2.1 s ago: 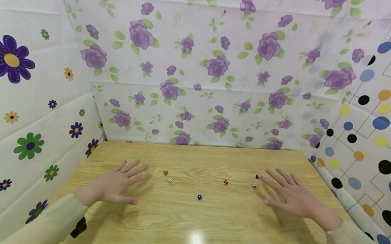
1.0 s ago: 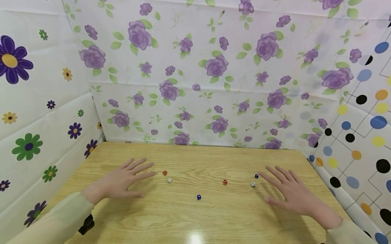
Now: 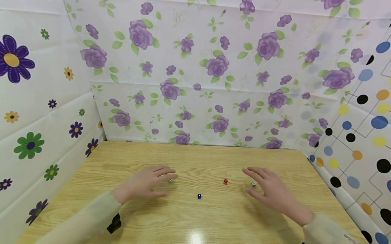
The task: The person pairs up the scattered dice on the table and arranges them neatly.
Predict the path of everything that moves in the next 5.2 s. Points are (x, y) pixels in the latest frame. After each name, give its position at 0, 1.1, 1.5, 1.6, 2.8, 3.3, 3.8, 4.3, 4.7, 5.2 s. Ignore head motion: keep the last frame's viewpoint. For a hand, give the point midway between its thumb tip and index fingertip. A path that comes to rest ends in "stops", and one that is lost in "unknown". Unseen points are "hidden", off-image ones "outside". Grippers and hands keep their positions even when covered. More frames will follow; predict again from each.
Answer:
blue die: (199, 196) (199, 196) (199, 196) (199, 196) (200, 198) (201, 202) (201, 206) stops
left hand: (172, 183) (192, 192) (196, 194) (197, 195) (197, 196) (198, 201) (199, 205) stops
right hand: (240, 178) (221, 186) (218, 186) (217, 187) (210, 191) (206, 200) (203, 206) stops

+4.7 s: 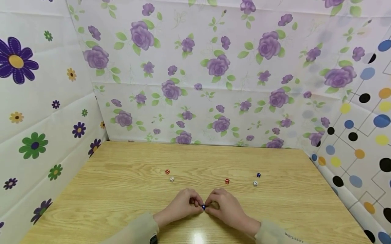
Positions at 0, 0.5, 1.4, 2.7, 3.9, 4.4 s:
blue die: (258, 175) (258, 175) (258, 175) (258, 175) (257, 174) (246, 174)
right hand: (203, 206) (202, 206) (206, 202) (253, 168) (253, 172) (242, 174)

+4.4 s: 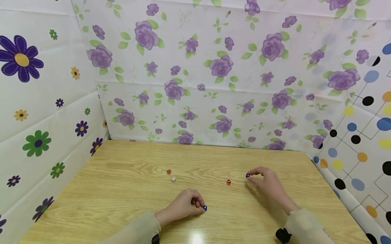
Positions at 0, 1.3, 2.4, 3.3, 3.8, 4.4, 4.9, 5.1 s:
blue die: (248, 176) (217, 201) (210, 207) stops
right hand: (244, 175) (212, 200) (207, 206) (206, 207) (205, 207) (205, 207) (208, 204) (213, 199)

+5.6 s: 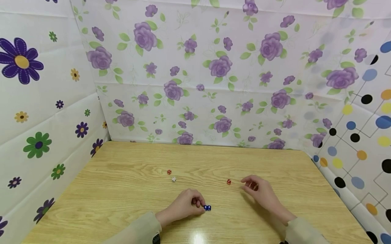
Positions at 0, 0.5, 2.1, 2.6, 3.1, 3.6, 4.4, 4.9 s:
white die: hidden hidden (242, 187) (228, 192) (216, 193) (210, 193) stops
right hand: (238, 183) (251, 179) (238, 187) (225, 192) (213, 193) (208, 193) stops

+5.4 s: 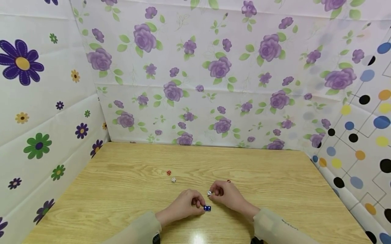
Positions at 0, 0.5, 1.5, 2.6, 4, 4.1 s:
white die: (173, 180) (173, 180) (173, 180) (175, 181) (189, 187) (192, 188)
left hand: (203, 206) (196, 198) (173, 179) (173, 180) (187, 186) (189, 187)

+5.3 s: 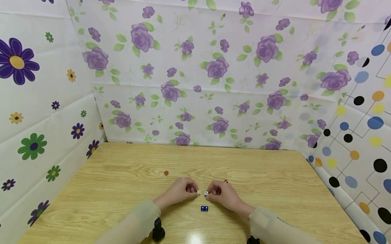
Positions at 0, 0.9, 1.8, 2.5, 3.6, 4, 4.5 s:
left hand: (196, 192) (199, 193) (199, 193) (199, 193) (199, 193) (198, 193) (180, 175)

